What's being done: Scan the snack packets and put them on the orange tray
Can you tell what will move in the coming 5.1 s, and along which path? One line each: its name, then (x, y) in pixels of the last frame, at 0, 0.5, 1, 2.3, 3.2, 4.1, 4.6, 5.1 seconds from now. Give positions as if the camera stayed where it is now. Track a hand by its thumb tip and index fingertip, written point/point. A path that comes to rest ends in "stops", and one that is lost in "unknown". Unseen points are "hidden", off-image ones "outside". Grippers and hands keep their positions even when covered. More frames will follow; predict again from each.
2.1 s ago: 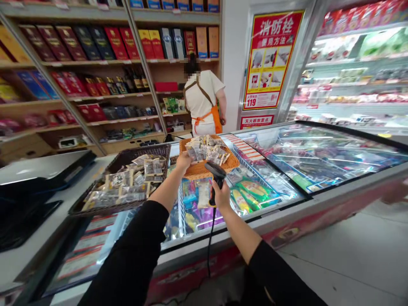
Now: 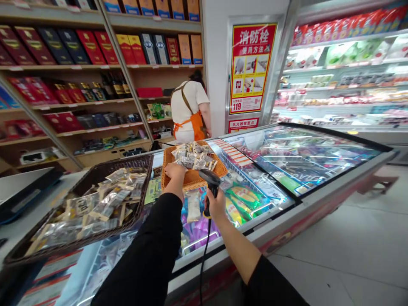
black barcode scanner: (211, 181) (208, 181) (167, 203) (203, 187) (218, 182) (165, 209) (167, 208) (223, 182)
clear snack packet: hidden hidden hidden hidden (180, 166) (140, 184) (121, 184) hidden
right hand: (207, 188)/(209, 192) (205, 189)/(208, 193) (166, 219)/(170, 219) (198, 194)/(202, 199) (213, 190)/(216, 194) (164, 227)/(167, 221) (165, 226)/(169, 225) (218, 188)/(222, 192)

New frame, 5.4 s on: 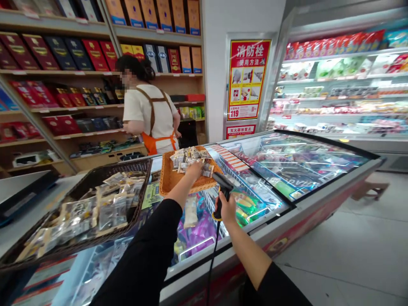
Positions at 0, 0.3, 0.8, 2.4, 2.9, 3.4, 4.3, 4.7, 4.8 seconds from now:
black barcode scanner: (224, 184) (223, 184) (187, 190) (179, 199) (214, 181) (213, 181) (169, 204) (173, 202) (176, 200)
clear snack packet: hidden hidden hidden hidden (185, 171) (173, 174) (142, 183) (135, 184) (131, 194)
right hand: (220, 191)/(221, 196) (219, 190)/(220, 196) (185, 201)/(189, 205) (175, 211)/(178, 214) (210, 186)/(213, 191) (208, 188)/(211, 192) (169, 219)/(172, 219) (171, 215)/(174, 217) (175, 212)/(178, 214)

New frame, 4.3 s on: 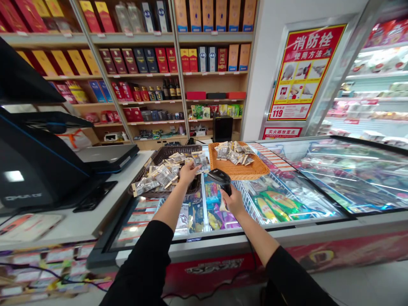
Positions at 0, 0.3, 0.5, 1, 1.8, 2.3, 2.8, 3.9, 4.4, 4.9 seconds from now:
black barcode scanner: (221, 179) (224, 178) (227, 178) (223, 179) (262, 168) (261, 167) (232, 172) (229, 178) (255, 174) (243, 175)
clear snack packet: (200, 160) (196, 159) (193, 165) hidden hidden hidden hidden hidden hidden hidden
clear snack packet: hidden hidden hidden hidden hidden (232, 154) (205, 161) (178, 160) hidden hidden
clear snack packet: hidden hidden hidden hidden hidden hidden hidden hidden (227, 167) (218, 157)
left hand: (201, 165)/(196, 170) (193, 162)/(189, 154) (189, 165)/(190, 156) (182, 175)/(164, 166) (230, 157)/(235, 154) (230, 155)/(231, 155) (201, 155)/(200, 159) (180, 161)/(168, 155) (224, 165)/(224, 162) (217, 157)/(214, 158)
right hand: (221, 190)/(221, 191) (223, 188)/(224, 190) (226, 186)/(227, 189) (223, 190)/(224, 192) (258, 171)/(258, 178) (257, 172)/(258, 177) (230, 182)/(230, 184) (227, 189)/(228, 191) (251, 178)/(252, 184) (241, 181)/(241, 185)

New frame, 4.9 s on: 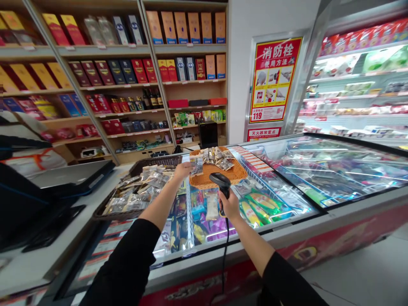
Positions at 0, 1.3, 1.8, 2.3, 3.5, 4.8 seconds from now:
black barcode scanner: (221, 183) (202, 191) (223, 179) (241, 173) (201, 191) (208, 189)
clear snack packet: (197, 166) (177, 170) (183, 171) hidden hidden hidden
clear snack packet: hidden hidden hidden (228, 163) (180, 172) hidden
left hand: (196, 167)/(193, 168) (167, 175)/(170, 167) (178, 175)/(186, 169) (230, 166)/(227, 159) (183, 173)/(181, 169) (163, 184)/(154, 173)
right hand: (219, 190)/(220, 193) (202, 202)/(204, 201) (220, 186)/(222, 191) (238, 177)/(238, 183) (200, 201)/(201, 204) (206, 199)/(208, 203)

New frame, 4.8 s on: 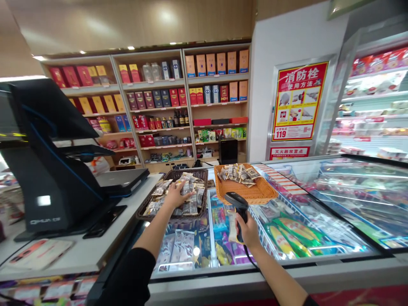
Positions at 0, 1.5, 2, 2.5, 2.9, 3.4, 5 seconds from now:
black barcode scanner: (238, 204) hidden (262, 191) (265, 192) (230, 204) (229, 205) (261, 198)
clear snack packet: hidden hidden (242, 187) (224, 176) (208, 187) (207, 185) hidden

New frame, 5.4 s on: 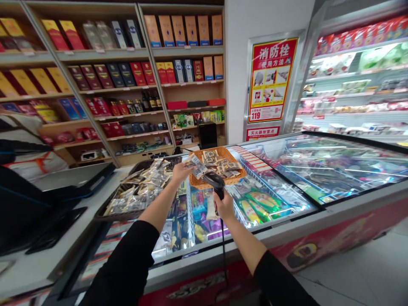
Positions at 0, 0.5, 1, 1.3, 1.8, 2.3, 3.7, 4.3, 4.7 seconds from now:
black barcode scanner: (215, 183) (205, 191) (211, 189) (218, 187) (231, 181) (224, 182) (209, 189) (249, 177) (251, 178)
clear snack packet: (196, 166) (182, 177) (171, 172) (155, 170) hidden hidden hidden hidden hidden
clear snack packet: hidden hidden hidden hidden (204, 168) hidden (171, 175) hidden hidden
left hand: (197, 168)/(193, 167) (184, 176)/(181, 172) (169, 173)/(160, 167) (168, 178)/(165, 166) (213, 179)/(209, 177) unknown
right hand: (214, 193)/(215, 195) (206, 202)/(207, 202) (210, 199)/(212, 201) (216, 194)/(218, 198) (227, 187)/(229, 192) (221, 189)/(222, 193) (209, 200)/(212, 202) (245, 182)/(245, 188) (247, 182)/(247, 189)

